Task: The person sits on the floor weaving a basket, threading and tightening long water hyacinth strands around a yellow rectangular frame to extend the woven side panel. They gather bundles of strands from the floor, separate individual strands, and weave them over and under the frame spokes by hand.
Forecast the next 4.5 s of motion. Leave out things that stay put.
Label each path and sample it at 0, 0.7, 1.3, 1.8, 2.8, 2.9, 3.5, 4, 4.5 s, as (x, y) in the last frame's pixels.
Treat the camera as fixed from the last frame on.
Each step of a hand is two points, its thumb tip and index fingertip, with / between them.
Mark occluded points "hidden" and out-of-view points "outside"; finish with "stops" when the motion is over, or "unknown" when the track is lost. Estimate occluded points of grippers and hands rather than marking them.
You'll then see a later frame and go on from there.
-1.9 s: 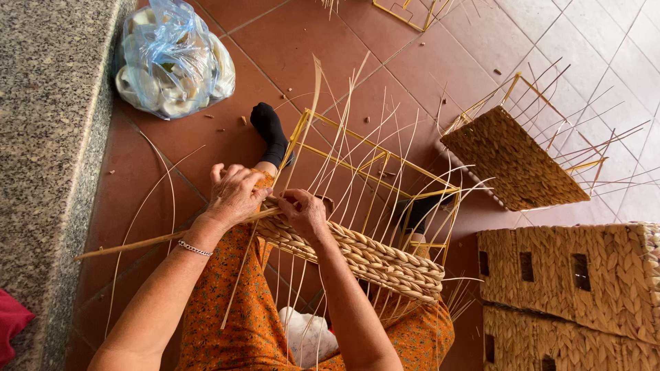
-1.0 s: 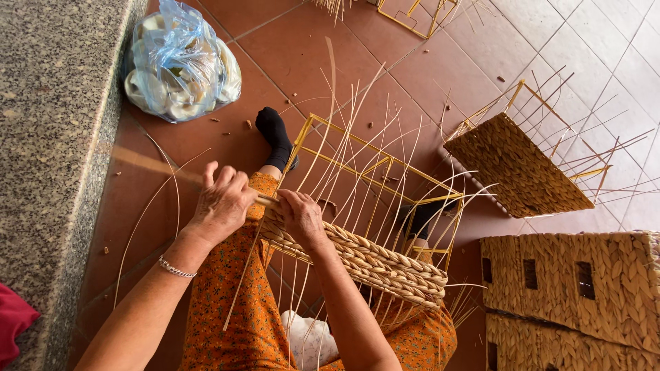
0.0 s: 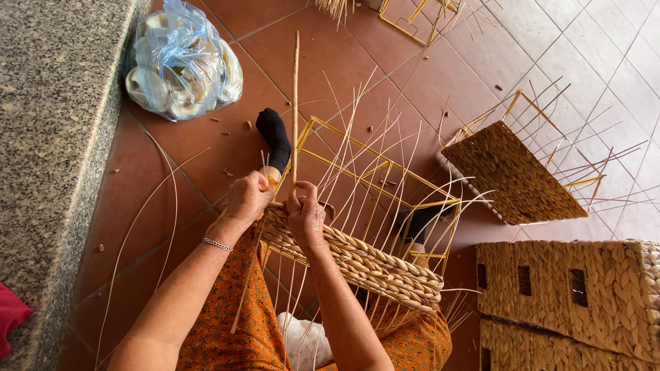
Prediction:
short hyacinth weaving strand: (296, 111) (310, 135) (303, 168) (296, 178) (234, 126) (255, 142) (344, 210) stops
left hand: (273, 185)/(266, 180) (280, 180)/(283, 182) (270, 167)/(272, 160) (251, 159)/(253, 164) (262, 141)/(257, 128) (296, 165)/(298, 150) (280, 171)/(286, 177) (286, 169)/(287, 169) (293, 166)/(285, 171)
right hand: (294, 196)/(299, 185) (279, 194)/(282, 194) (281, 208)/(278, 198) (285, 214)/(280, 201) (284, 200)/(289, 185) (281, 197)/(288, 189) (296, 203)/(295, 198) stops

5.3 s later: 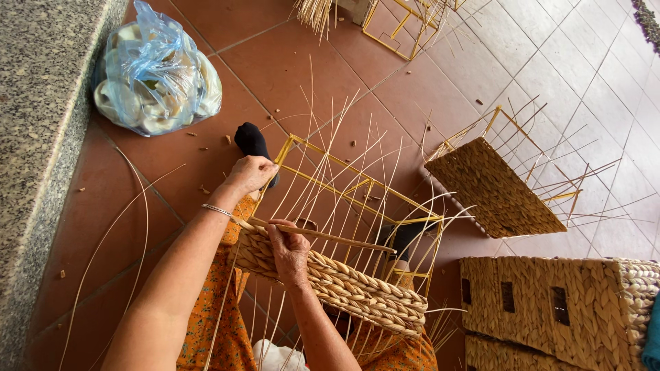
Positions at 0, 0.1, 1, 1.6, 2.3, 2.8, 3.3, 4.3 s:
short hyacinth weaving strand: (325, 236) (325, 237) (327, 243) (327, 248) (330, 252) (332, 240) (332, 233) (321, 235)
left hand: (284, 165)/(277, 169) (283, 164)/(278, 167) (293, 141)/(286, 141) (311, 150)/(306, 161) (338, 162)/(337, 168) (267, 184)/(264, 185) (259, 222)/(250, 211) (263, 216)/(261, 196)
right hand: (271, 228)/(269, 223) (271, 229)/(268, 224) (267, 236)/(264, 232) (263, 238)/(261, 235) (260, 241)/(258, 238) (277, 233)/(276, 227) (284, 224)/(283, 218) (278, 227)/(274, 212)

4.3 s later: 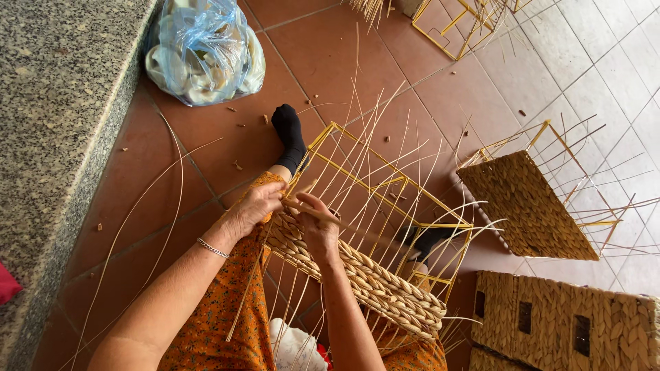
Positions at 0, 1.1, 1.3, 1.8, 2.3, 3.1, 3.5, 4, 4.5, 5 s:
partly woven basket on yellow frame: (365, 241) (351, 240) (348, 241) (332, 236) (323, 233) (367, 257) (356, 251) (335, 246) (331, 245) (325, 245)
short hyacinth weaving strand: (349, 227) (256, 112) (245, 118) (247, 148) (200, 182) (263, 225) stops
left hand: (290, 200)/(290, 180) (270, 188)/(279, 182) (264, 193)/(267, 200) (248, 179)/(249, 187) (213, 192)/(218, 204) (264, 234)/(259, 228) (413, 193)/(430, 186) (413, 193)/(415, 196) (410, 162)/(398, 162) (373, 166)/(368, 167)
right hand: (303, 212)/(301, 197) (267, 203)/(276, 203) (273, 213)/(279, 210) (429, 295)/(438, 288) (413, 316)/(413, 309) (459, 250)/(463, 245) (441, 212)/(446, 211) (472, 229)/(470, 234) (479, 248)/(481, 243) (470, 261)/(476, 256)

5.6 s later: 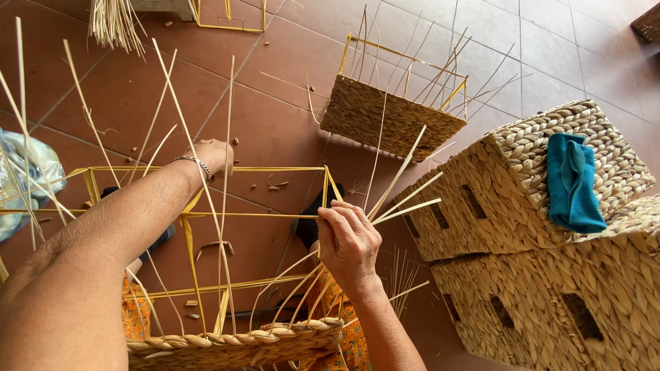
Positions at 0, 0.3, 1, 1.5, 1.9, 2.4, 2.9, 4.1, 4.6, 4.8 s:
partly woven basket on yellow frame: (196, 283) (191, 278) (228, 260) (244, 268) (248, 264) (237, 257) (210, 259) stops
left hand: (214, 172)/(214, 172) (213, 178)/(211, 178) (318, 266)/(313, 262) (384, 356)/(381, 349) outside/(397, 369) (363, 346)/(363, 339) (275, 298)/(275, 290) outside (395, 356)/(399, 354) (387, 352)/(389, 350)
right hand: (320, 214)/(323, 210) (325, 203)/(326, 197) (390, 329)/(399, 324) outside outside outside outside outside outside outside

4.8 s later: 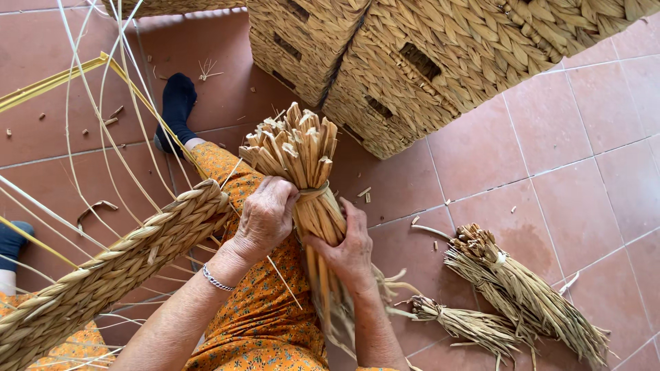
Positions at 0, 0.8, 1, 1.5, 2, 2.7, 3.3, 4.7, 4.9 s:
large tied bundle of hyacinth strands: (320, 216) (304, 231) (305, 229) (298, 231) (298, 230) (322, 217) (337, 228) (364, 251) (363, 244)
left hand: (294, 195)/(292, 192) (280, 204)/(277, 205) (273, 204)/(272, 199) (265, 212)/(265, 200) (256, 198)/(252, 198) (252, 220)/(252, 220) (288, 197)/(294, 187) (251, 234)/(259, 224) (235, 247)/(244, 236)
right hand: (308, 239)/(341, 201) (284, 230)/(309, 194) (281, 223)/(314, 189) (273, 230)/(294, 199) (272, 229)/(293, 196) (338, 188)/(325, 177) (358, 195)/(341, 191) (335, 223)/(337, 224) (336, 224)/(340, 220)

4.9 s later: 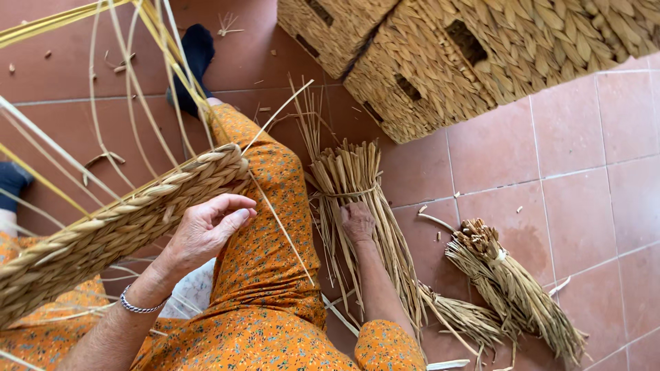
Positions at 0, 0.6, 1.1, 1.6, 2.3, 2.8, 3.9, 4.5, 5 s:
partly woven basket on yellow frame: (108, 175) (108, 175) (113, 158) (104, 158) stops
large tied bundle of hyacinth strands: (366, 227) (373, 187) hidden hidden hidden hidden hidden hidden hidden
long hyacinth strand: hidden (367, 183) (245, 151) (13, 243) outside (70, 289) (5, 224) outside outside
left hand: (245, 215)/(254, 205) (194, 241)/(198, 231) outside outside outside outside outside/(15, 237) outside outside
right hand: (341, 203)/(347, 200) (376, 190)/(371, 188) (279, 157)/(277, 146) (57, 237)/(55, 231) (13, 236)/outside (35, 206)/outside (53, 186)/(48, 180) (129, 163)/(124, 162) (82, 237)/(60, 240)

